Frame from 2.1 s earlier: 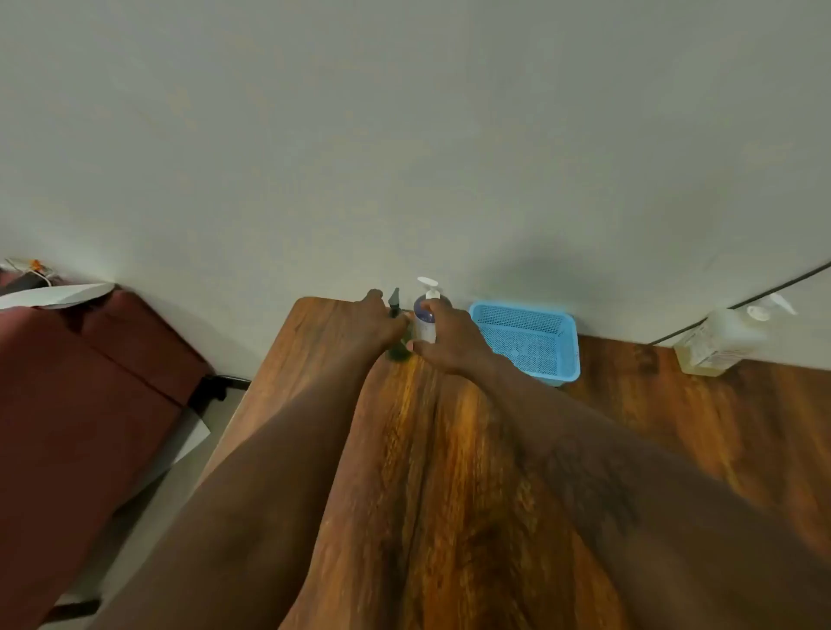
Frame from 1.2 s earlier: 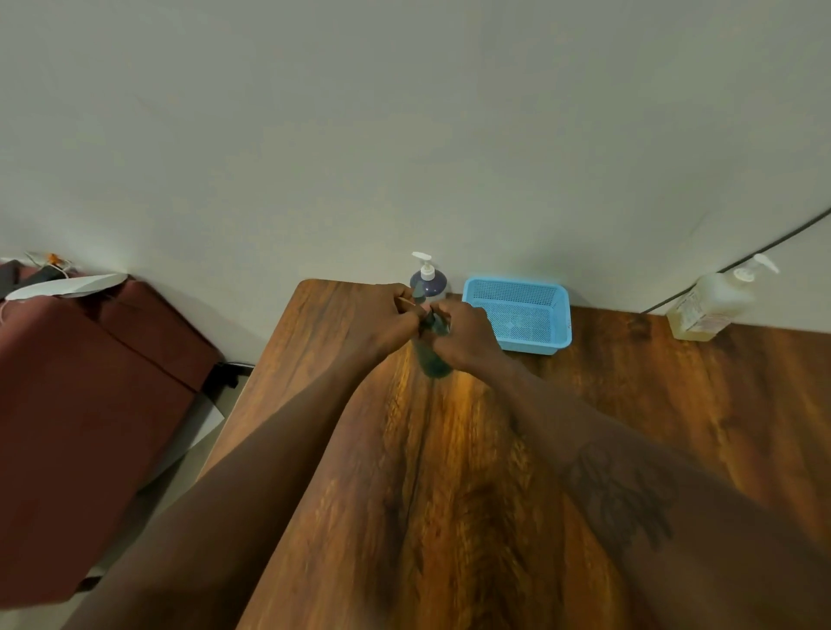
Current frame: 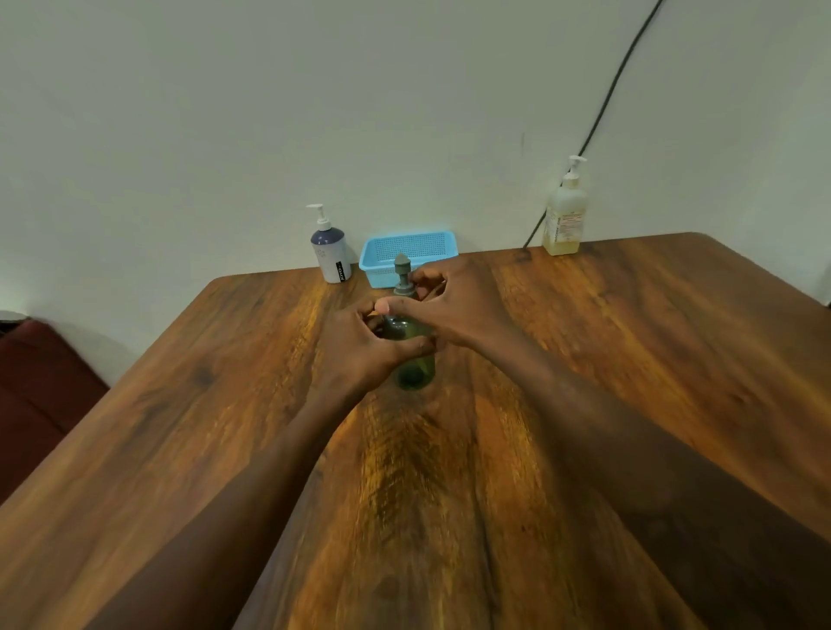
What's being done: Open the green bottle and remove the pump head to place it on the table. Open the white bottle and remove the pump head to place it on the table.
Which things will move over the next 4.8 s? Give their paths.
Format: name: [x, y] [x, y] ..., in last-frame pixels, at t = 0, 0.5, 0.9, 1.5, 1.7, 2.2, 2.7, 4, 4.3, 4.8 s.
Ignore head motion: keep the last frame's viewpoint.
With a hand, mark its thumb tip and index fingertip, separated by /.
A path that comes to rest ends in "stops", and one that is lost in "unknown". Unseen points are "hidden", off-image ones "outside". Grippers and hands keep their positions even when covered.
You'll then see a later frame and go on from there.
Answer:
green bottle: [412, 351] [404, 385] [400, 385] [387, 387] [389, 386] [378, 395] [365, 395] [370, 401] stops
grey-green pump head with yellow tube: [404, 284] [407, 317] [403, 327] [388, 326] [392, 322] [409, 275] [426, 344] [427, 402] stops
left hand: [434, 344]/[407, 301] [430, 381]/[409, 342] [426, 381]/[403, 330] [408, 384]/[388, 339] [412, 385]/[389, 336] [395, 397]/[370, 349] [384, 408]/[353, 350] [488, 257]/[456, 208] [535, 227]/[512, 186] [568, 221]/[550, 189]
right hand: [382, 298]/[403, 287] [384, 341]/[394, 299] [400, 354]/[382, 284] [356, 351]/[377, 288] [368, 342]/[383, 304] [405, 290]/[412, 244] [423, 356]/[426, 341] [494, 241]/[524, 231] [540, 201]/[563, 202] [558, 182]/[579, 181]

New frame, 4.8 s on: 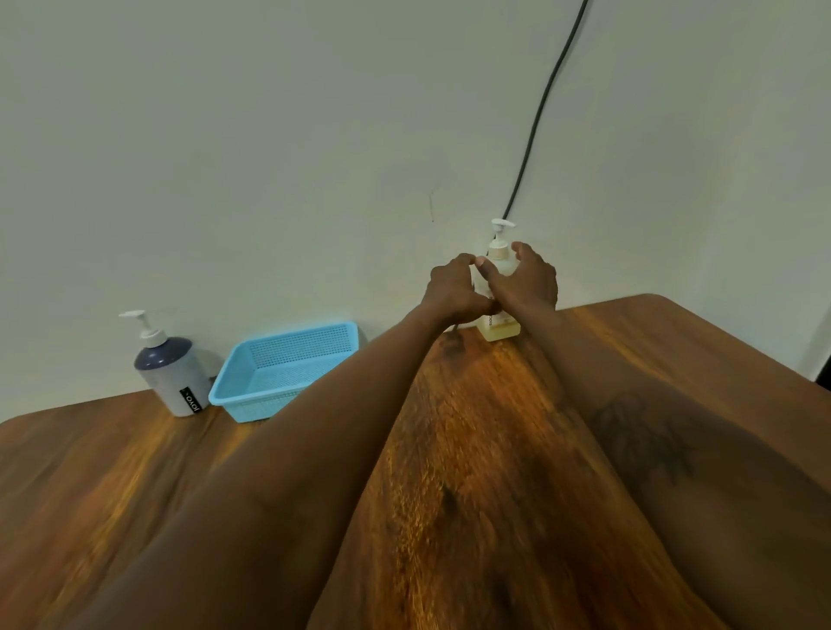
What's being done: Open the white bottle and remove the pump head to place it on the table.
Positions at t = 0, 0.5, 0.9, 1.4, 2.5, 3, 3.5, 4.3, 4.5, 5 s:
white rectangular bottle: [496, 299] [490, 312] [440, 384] outside outside outside outside outside outside outside
white pump head with tube: [499, 247] [491, 257] [429, 283] [274, 518] outside outside [381, 629] [578, 448] [523, 504] outside
left hand: [503, 305]/[473, 261] [499, 308]/[467, 269] [454, 372]/[423, 323] outside/[311, 568] outside/[349, 606] outside/[361, 590] outside/[383, 578] outside/[347, 554] outside/[356, 552] outside/[270, 536]
right hand: [482, 254]/[509, 248] [474, 262]/[495, 259] [400, 291]/[431, 294] [190, 559]/[304, 491] outside/[317, 550] outside/[342, 537] outside/[366, 468] [553, 437]/[670, 297] [492, 502]/[604, 362] [470, 613]/[499, 593]

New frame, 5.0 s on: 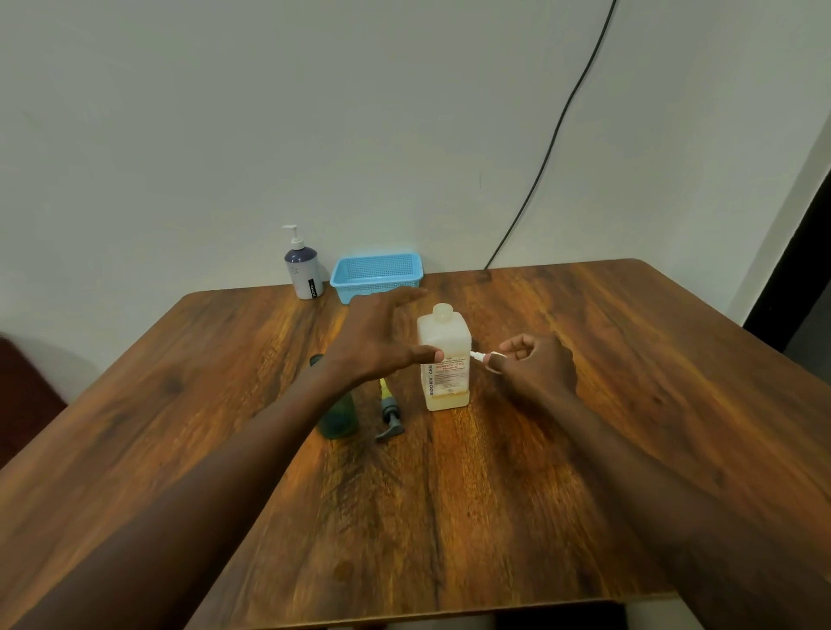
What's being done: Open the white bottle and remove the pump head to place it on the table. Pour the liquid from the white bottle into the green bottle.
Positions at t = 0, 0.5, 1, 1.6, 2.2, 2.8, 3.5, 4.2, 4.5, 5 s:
green bottle: [335, 408] [335, 408] [317, 391] [325, 350] [339, 349] [346, 355] [348, 361] stops
white rectangular bottle: [444, 360] [444, 360] [439, 361] [398, 312] [413, 304] [422, 307] stops
white pump head with tube: [492, 360] [485, 380] stops
left hand: [441, 349]/[419, 287] [369, 367]/[348, 313] [352, 400]/[317, 359] [366, 353]/[332, 307] [379, 352]/[346, 303] [382, 359]/[350, 311] [381, 364]/[350, 315] [381, 370]/[349, 319] stops
right hand: [489, 356]/[503, 353] [456, 369]/[471, 315] [420, 361]/[443, 317] [379, 336]/[394, 279] [398, 321]/[393, 267] [412, 328]/[398, 272] stops

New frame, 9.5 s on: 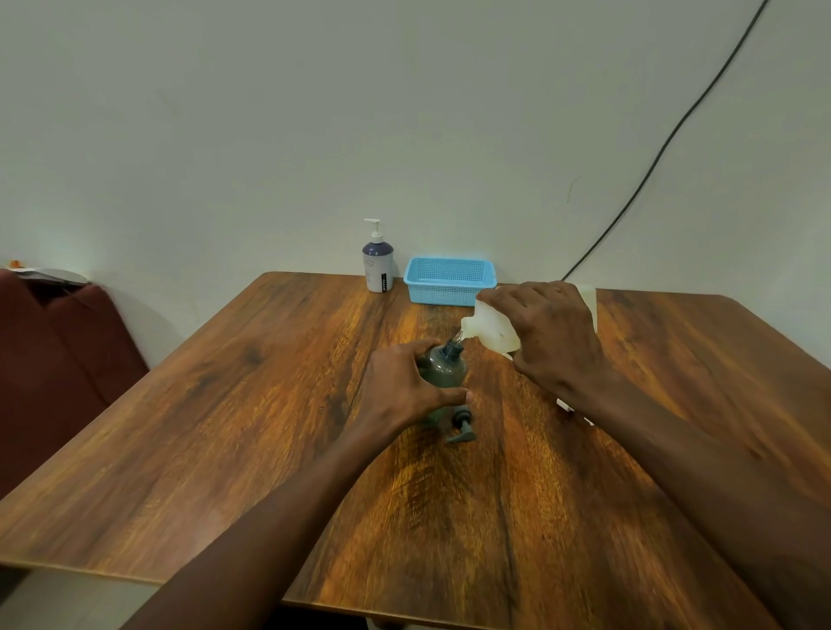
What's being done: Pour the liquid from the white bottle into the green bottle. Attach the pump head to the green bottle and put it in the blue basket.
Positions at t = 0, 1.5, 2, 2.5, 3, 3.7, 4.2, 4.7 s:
green bottle: [441, 379] [443, 384] [444, 383] [445, 384] [448, 384] [455, 366] [427, 367] [406, 370]
white rectangular bottle: [518, 325] [523, 324] [524, 323] [526, 323] [526, 323] [540, 349] [542, 356] [529, 360]
left hand: [471, 389]/[442, 336] [474, 391]/[447, 341] [474, 392]/[449, 342] [478, 394]/[452, 345] [480, 391]/[457, 344] [485, 376]/[456, 326] [459, 375]/[430, 325] [436, 377]/[409, 331]
right hand: [508, 348]/[491, 291] [514, 352]/[494, 293] [515, 353]/[494, 295] [518, 352]/[494, 295] [515, 353]/[494, 295] [503, 359]/[531, 305] [504, 354]/[543, 306] [468, 352]/[463, 311]

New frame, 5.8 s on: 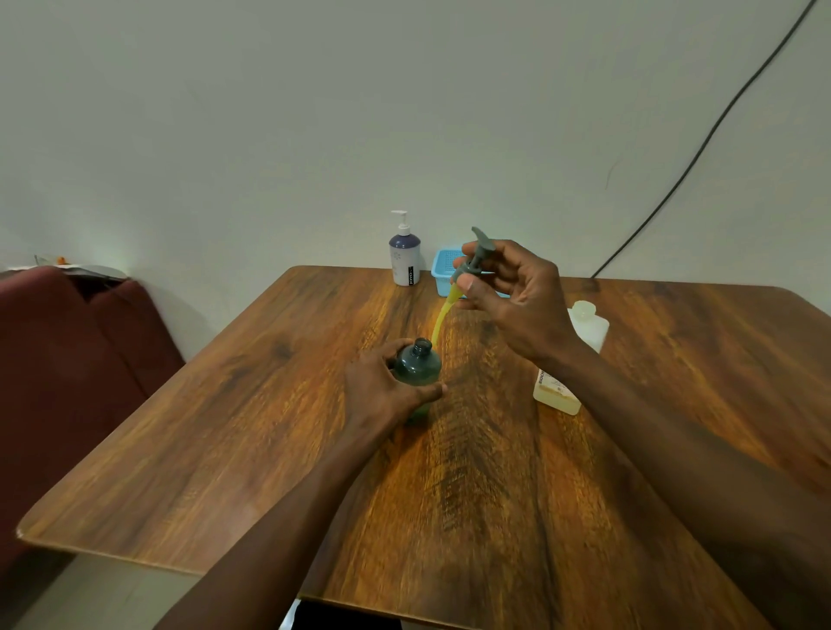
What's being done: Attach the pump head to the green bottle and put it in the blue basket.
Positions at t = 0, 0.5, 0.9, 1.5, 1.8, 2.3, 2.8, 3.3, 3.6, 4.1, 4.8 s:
green bottle: [417, 378] [428, 373] [448, 354] [450, 351] [452, 349] [454, 344] [456, 343] [459, 334] [462, 325] [474, 322] [506, 236]
grey-green pump head with yellow tube: [466, 269] [462, 277] [457, 290] [459, 285] [464, 284] [466, 272] [468, 277] [470, 275] [472, 271] [483, 259] [513, 193]
left hand: [443, 388]/[413, 338] [459, 379]/[429, 329] [484, 352]/[451, 298] [488, 342]/[448, 292] [490, 340]/[453, 296] [491, 334]/[448, 286] [493, 336]/[454, 288] [494, 327]/[467, 286] [482, 309]/[463, 281] [518, 310]/[471, 263] [531, 221]/[507, 215]
right hand: [466, 281]/[472, 252] [462, 291]/[463, 260] [452, 313]/[450, 281] [458, 289]/[460, 251] [440, 299]/[465, 258] [440, 271]/[463, 244] [442, 296]/[451, 245] [443, 290]/[471, 263] [451, 284]/[477, 242] [470, 269]/[486, 236] [503, 203]/[512, 187]

